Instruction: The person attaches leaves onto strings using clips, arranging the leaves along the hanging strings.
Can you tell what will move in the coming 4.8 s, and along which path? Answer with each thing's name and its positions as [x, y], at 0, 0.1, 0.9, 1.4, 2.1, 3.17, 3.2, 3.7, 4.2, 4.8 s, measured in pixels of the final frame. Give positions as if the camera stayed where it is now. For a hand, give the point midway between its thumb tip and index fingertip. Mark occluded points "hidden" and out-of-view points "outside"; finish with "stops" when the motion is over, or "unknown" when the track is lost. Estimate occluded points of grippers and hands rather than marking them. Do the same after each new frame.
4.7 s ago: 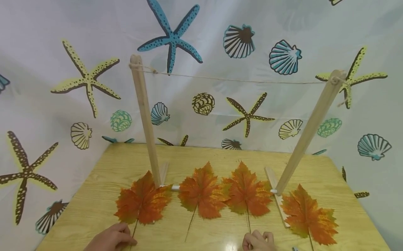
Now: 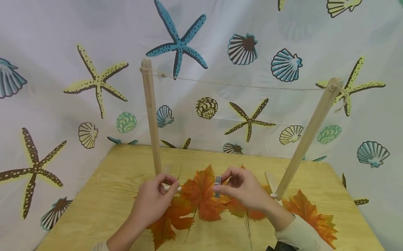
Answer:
orange maple leaf: [166, 220] [167, 218] [181, 191] [182, 168] [181, 150] [172, 139] [171, 140] [174, 141] [180, 147] [174, 152]
gray clothespin: [217, 186] [215, 181] [193, 136] [182, 115] [176, 91] [177, 74] [177, 74] [181, 79] [183, 87] [176, 95]
left hand: [172, 178] [172, 176] [174, 150] [171, 132] [171, 111] [169, 100] [169, 101] [170, 101] [173, 107] [167, 115]
right hand: [205, 181] [203, 175] [182, 136] [172, 119] [168, 92] [165, 71] [166, 71] [169, 75] [169, 83] [173, 93]

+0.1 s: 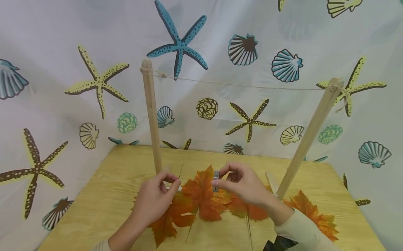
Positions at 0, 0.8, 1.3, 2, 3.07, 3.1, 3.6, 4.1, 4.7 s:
orange maple leaf: [167, 218] [182, 192] [182, 168] [181, 150] [172, 140] [172, 140] [174, 141] [181, 147] [175, 152]
gray clothespin: [216, 181] [193, 137] [182, 116] [177, 91] [178, 75] [178, 75] [182, 79] [183, 88] [177, 96]
left hand: [172, 176] [175, 151] [172, 133] [171, 112] [169, 101] [169, 101] [171, 101] [174, 107] [167, 116]
right hand: [203, 176] [183, 137] [172, 119] [168, 92] [166, 72] [166, 71] [169, 76] [170, 84] [174, 93]

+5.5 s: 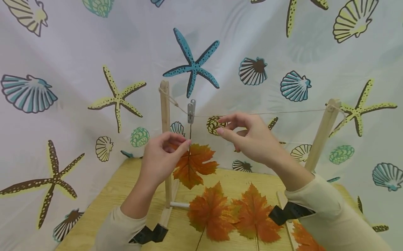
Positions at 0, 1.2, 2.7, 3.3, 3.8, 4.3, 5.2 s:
left hand: [180, 140] [194, 180] [195, 213] [192, 221] [192, 228] [197, 232] [196, 233]
right hand: [205, 128] [205, 169] [221, 222] [237, 240] outside outside outside

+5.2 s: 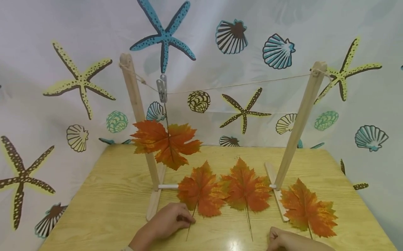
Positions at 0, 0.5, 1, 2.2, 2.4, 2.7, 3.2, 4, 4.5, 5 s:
orange maple leaf: [201, 190] [200, 193] [198, 192] [195, 189] [195, 190] [194, 190] [193, 202] [197, 214] [200, 204] [198, 193]
yellow clothespin: hidden hidden hidden [253, 221] [251, 220] [248, 213] [242, 209] [238, 196] [229, 182] [223, 163]
left hand: [184, 213] [186, 214] [186, 212] [193, 203] [195, 202] [197, 200] [199, 191] [196, 179] [194, 171] [192, 160]

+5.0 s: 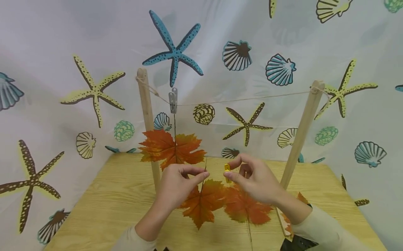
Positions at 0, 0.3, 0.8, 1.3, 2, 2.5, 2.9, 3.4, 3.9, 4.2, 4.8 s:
orange maple leaf: [202, 202] [204, 193] [206, 179] [207, 170] [210, 157] [211, 155] [206, 153] [202, 149] [198, 159] [198, 160] [202, 156]
yellow clothespin: [227, 172] [224, 159] [220, 137] [215, 121] [213, 100] [209, 95] [204, 100] [204, 101] [204, 105] stops
left hand: [198, 169] [199, 162] [199, 149] [200, 139] [202, 126] [201, 123] [197, 120] [196, 122] [195, 125] [194, 124] [194, 120]
right hand: [213, 168] [211, 155] [206, 135] [202, 119] [201, 99] [198, 93] [192, 96] [191, 99] [192, 103] stops

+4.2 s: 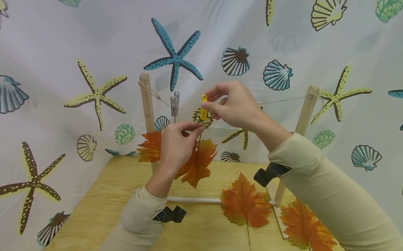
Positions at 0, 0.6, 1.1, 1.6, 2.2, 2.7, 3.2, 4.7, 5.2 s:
orange maple leaf: [198, 161] [202, 156] [205, 155] [202, 157] [200, 154] stops
left hand: [194, 127] [194, 123] [194, 123] [192, 128] [192, 137] [196, 149] [206, 165] [219, 196] [221, 203]
right hand: [193, 106] [192, 107] [191, 108] [196, 107] [207, 118] [213, 137] [214, 158] [237, 194] [243, 204]

